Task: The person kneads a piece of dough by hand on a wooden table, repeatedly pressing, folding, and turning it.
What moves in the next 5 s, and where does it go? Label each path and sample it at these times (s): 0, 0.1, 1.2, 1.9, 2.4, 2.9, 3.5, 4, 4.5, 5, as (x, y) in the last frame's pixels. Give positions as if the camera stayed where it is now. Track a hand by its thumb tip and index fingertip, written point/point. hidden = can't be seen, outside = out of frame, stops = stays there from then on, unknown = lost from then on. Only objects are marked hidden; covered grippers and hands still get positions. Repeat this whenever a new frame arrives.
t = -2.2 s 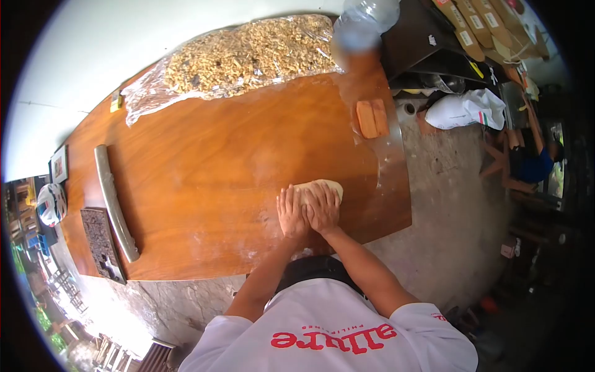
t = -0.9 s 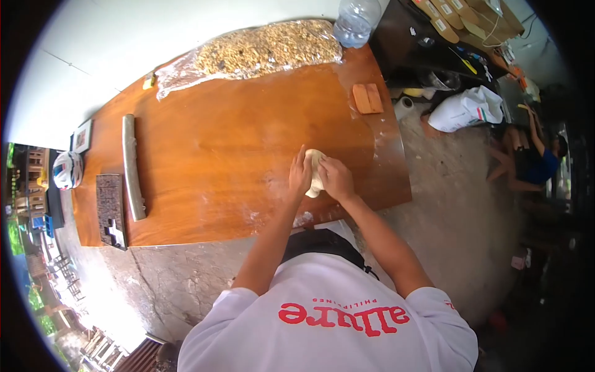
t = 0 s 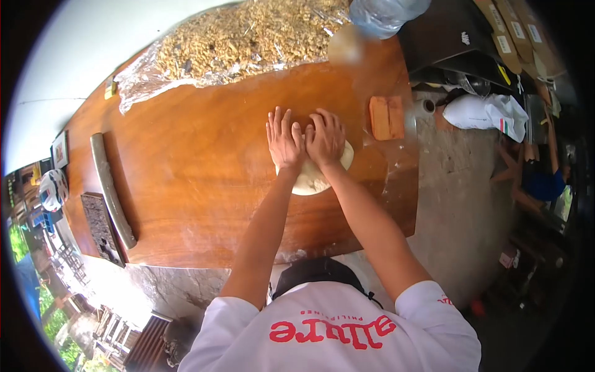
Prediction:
pale lump of dough: (313, 167) (321, 166) (314, 204) (320, 163) (309, 216) (319, 212) (331, 162) (310, 222) (305, 235) (305, 172)
left hand: (294, 123)/(288, 110) (310, 143)/(304, 128) (303, 203)/(298, 183) (317, 165)/(298, 162) (297, 188)/(296, 179) (313, 207)/(308, 187) (316, 144)/(307, 133) (283, 193)/(280, 190) (303, 228)/(302, 213) (285, 136)/(281, 125)
right hand: (312, 126)/(313, 114) (329, 108)/(323, 103) (306, 208)/(308, 191) (330, 110)/(325, 108) (315, 217)/(311, 208) (317, 209)/(323, 191) (323, 113)/(319, 108) (302, 216)/(297, 201) (305, 229)/(307, 216) (304, 132)/(305, 119)

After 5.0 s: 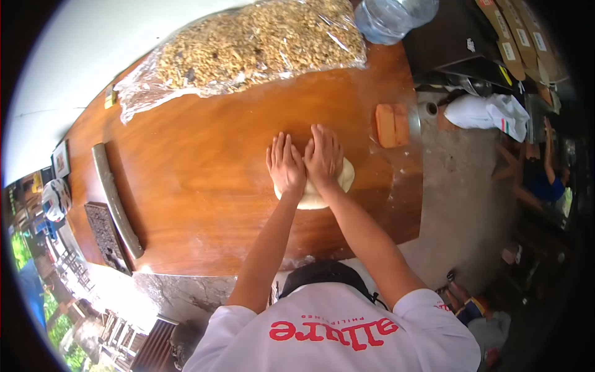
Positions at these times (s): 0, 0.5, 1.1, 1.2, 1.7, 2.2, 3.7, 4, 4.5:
pale lump of dough: (314, 182) (323, 182) (311, 222) (309, 220) (305, 179) (315, 174) (322, 221) (323, 179) (323, 209)
left hand: (293, 147)/(289, 136) (321, 186)/(301, 180) (309, 194)/(311, 185) (306, 203)/(309, 192) (289, 157)/(285, 142) (315, 181)/(290, 166) (318, 197)/(312, 179) (300, 139)/(289, 126) (309, 220)/(299, 205)
right hand: (312, 143)/(313, 129) (327, 128)/(323, 128) (322, 221)/(317, 207) (317, 212)/(315, 199) (297, 159)/(302, 145) (327, 133)/(326, 132) (323, 202)/(325, 186) (320, 137)/(320, 125) (328, 189)/(332, 174)

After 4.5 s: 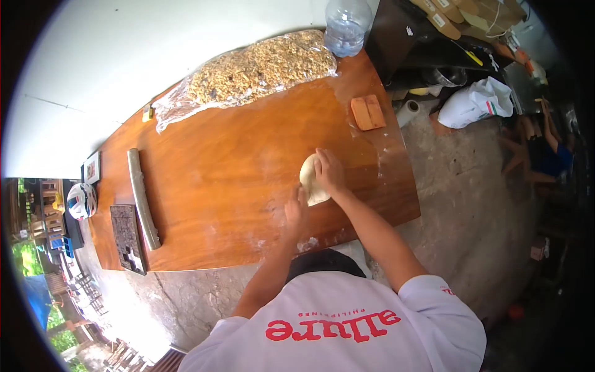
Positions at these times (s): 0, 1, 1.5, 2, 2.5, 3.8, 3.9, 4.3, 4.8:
pale lump of dough: (315, 179) (311, 159) (315, 155) (308, 189) (312, 189) (319, 194) (314, 197) (323, 182) (313, 141)
left hand: (304, 187)/(296, 180) (299, 138)/(295, 127) (306, 157)/(294, 157) (284, 179)/(283, 176) (308, 185)/(304, 173) (308, 176)/(307, 177) (311, 181)/(309, 178) (314, 179)/(304, 162) (296, 121)/(288, 111)
right hand: (316, 160)/(319, 150) (307, 131)/(309, 122) (321, 121)/(317, 117) (313, 189)/(304, 181) (310, 183)/(311, 169) (315, 203)/(310, 191) (315, 191)/(312, 182) (317, 177)/(317, 164) (308, 100)/(306, 96)

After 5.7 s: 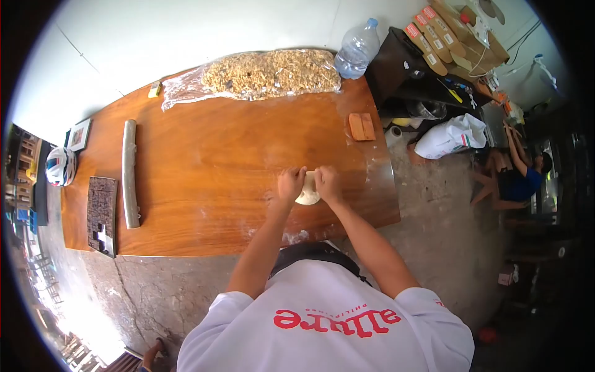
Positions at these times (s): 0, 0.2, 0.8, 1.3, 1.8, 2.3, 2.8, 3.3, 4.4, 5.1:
pale lump of dough: (310, 187) (313, 186) (308, 147) (311, 157) (306, 178) (308, 181) (304, 143) (309, 170) (312, 177) (314, 162)
left hand: (304, 167)/(299, 168) (304, 179)/(301, 176) (295, 124)/(292, 120) (309, 155)/(291, 159) (293, 152)/(288, 151) (306, 181)/(306, 175) (291, 121)/(286, 113) (307, 171)/(292, 173) (308, 168)/(299, 155) (303, 156)/(298, 157)
right hand: (312, 177)/(311, 174) (305, 172)/(302, 167) (307, 117)/(309, 112) (326, 141)/(324, 138) (309, 181)/(305, 174) (306, 178)/(306, 169) (300, 119)/(300, 114) (302, 147)/(299, 144) (313, 163)/(315, 153) (320, 140)/(317, 138)

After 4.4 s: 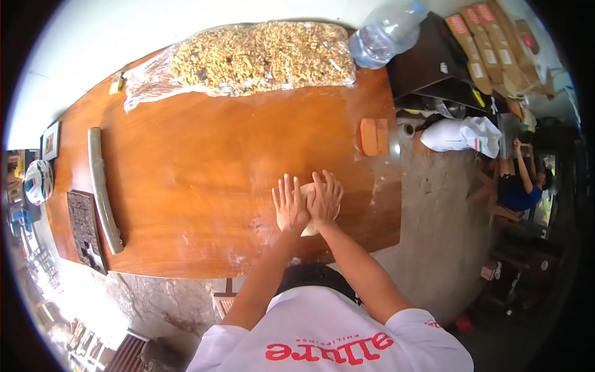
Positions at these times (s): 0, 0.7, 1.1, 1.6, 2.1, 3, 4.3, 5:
pale lump of dough: (309, 208) (313, 185) (301, 223) (300, 229) (299, 187) (299, 208) (313, 184) (320, 196)
left hand: (304, 194)/(294, 176) (299, 183)/(292, 180) (276, 226)/(272, 219) (293, 223)/(288, 210) (290, 161)/(287, 151) (289, 211)/(279, 213) (310, 159)/(303, 139) (304, 191)/(297, 184)
right hand: (311, 190)/(315, 176) (322, 155)/(318, 150) (295, 233)/(289, 217) (296, 238)/(297, 223) (299, 174)/(298, 155) (305, 210)/(302, 195) (318, 163)/(321, 149) (312, 177)/(307, 169)

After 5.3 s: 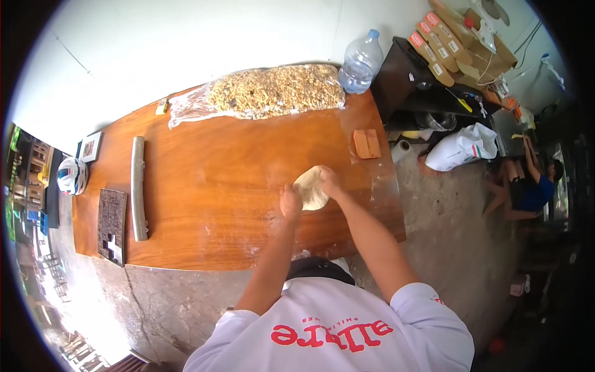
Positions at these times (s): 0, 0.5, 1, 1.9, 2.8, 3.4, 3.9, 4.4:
pale lump of dough: (311, 189) (309, 197) (302, 174) (310, 199) (336, 186) (319, 192) (319, 199) (317, 198)
left hand: (295, 184)/(291, 185) (301, 188)/(298, 186) (300, 165)/(295, 153) (306, 201)/(296, 192) (324, 206)/(317, 193) (307, 180)/(304, 179) (294, 180)/(291, 178) (306, 198)/(301, 195)
right hand: (320, 174)/(320, 163) (315, 193)/(313, 187) (314, 153)/(316, 145) (303, 194)/(301, 187) (351, 177)/(355, 167) (323, 180)/(323, 169) (339, 168)/(337, 171) (323, 201)/(336, 191)

